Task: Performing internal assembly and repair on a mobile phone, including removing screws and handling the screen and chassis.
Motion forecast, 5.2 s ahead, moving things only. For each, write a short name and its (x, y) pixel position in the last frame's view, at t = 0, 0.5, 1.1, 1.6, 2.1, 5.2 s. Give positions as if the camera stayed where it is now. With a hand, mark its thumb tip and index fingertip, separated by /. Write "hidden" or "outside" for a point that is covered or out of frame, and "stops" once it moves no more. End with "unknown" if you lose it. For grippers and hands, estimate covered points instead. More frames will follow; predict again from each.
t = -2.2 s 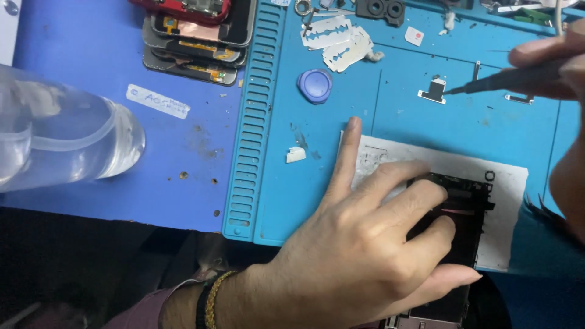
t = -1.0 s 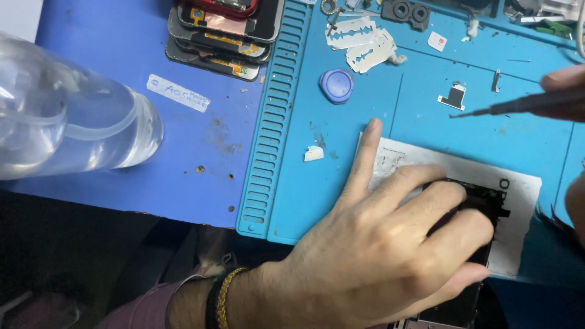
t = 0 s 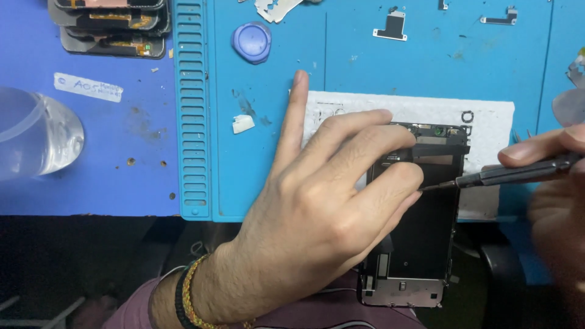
dark precision screwdriver: (516, 174) (520, 176) (520, 182) (525, 196) (524, 197) (528, 198)
black phone screen assembly: (413, 215) (412, 214) (408, 210) (407, 211) (405, 213) (401, 216)
left hand: (414, 175)/(398, 186) (405, 165)/(396, 185) (411, 156)/(395, 184) (413, 167)/(397, 180) (415, 166)/(396, 186) (396, 154)/(392, 188)
right hand: outside/(556, 137) (536, 182)/(515, 161) (539, 178)/(513, 166) (537, 192)/(522, 189) (533, 221)/(524, 186) (528, 227)/(529, 181)

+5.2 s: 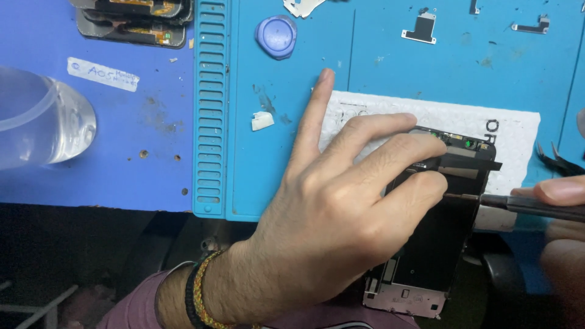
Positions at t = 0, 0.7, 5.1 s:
dark precision screwdriver: (535, 207) (531, 210) (521, 169)
left hand: (423, 159)/(416, 194) (438, 166)/(423, 192) (429, 176)/(413, 195)
right hand: (533, 235)/(536, 190) (537, 197)/(505, 201) (528, 201)/(510, 143)

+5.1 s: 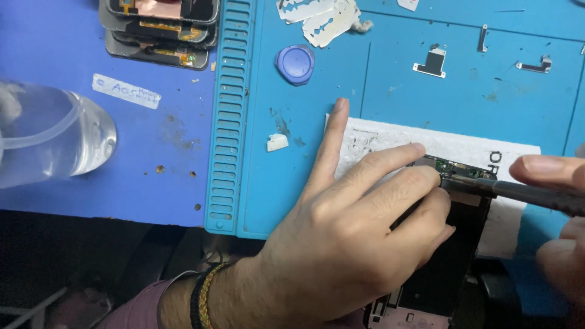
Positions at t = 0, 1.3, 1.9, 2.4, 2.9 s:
dark precision screwdriver: (521, 192) outside outside outside outside
black phone screen assembly: (431, 249) (496, 259) (495, 247) stops
left hand: (441, 201)/(424, 217) (477, 256)/(481, 236) (490, 264)/(473, 233) stops
right hand: (528, 224)/(510, 166) outside outside (566, 193)/outside (551, 198)/outside

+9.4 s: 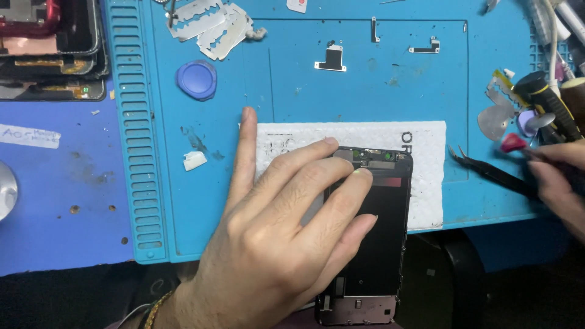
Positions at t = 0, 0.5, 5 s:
slim metal tool with red end: (541, 159) (504, 147) (544, 126)
left hand: (368, 206)/(364, 182) (366, 210)/(355, 195) (373, 210)/(367, 191)
right hand: (528, 168)/(519, 165) (523, 149)/(491, 131) (522, 130)/(522, 116)

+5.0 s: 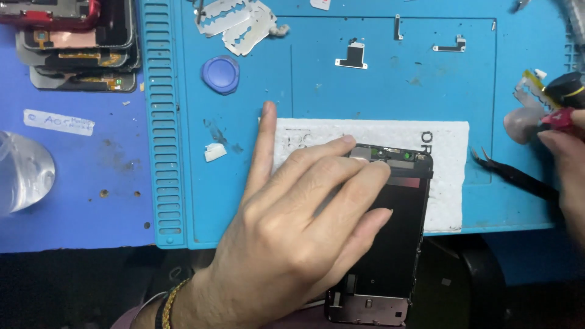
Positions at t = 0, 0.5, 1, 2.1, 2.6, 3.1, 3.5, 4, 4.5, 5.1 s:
black phone screen assembly: (379, 234) (394, 240) (387, 242) (437, 204) (431, 186) (539, 254) (428, 201) (409, 196) (402, 203) (404, 193)
slim metal tool with red end: (574, 126) (563, 137) stops
left hand: (386, 200)/(380, 180) (344, 182)/(391, 167) (350, 199)/(391, 167) (379, 275)/(364, 272) (386, 252)/(370, 248) (403, 314)/(339, 113) (370, 207)/(370, 186) (370, 204)/(363, 188) (375, 208)/(362, 191) (369, 196)/(356, 179)
right hand: (550, 131)/(550, 117) (479, 270)/(463, 256) (414, 265)/(411, 264) (467, 231)/(461, 216) (472, 216)/(459, 203) outside/(576, 170) (454, 195)/(489, 128) (469, 190)/(455, 172) (464, 196)/(454, 173) (483, 186)/(485, 168)

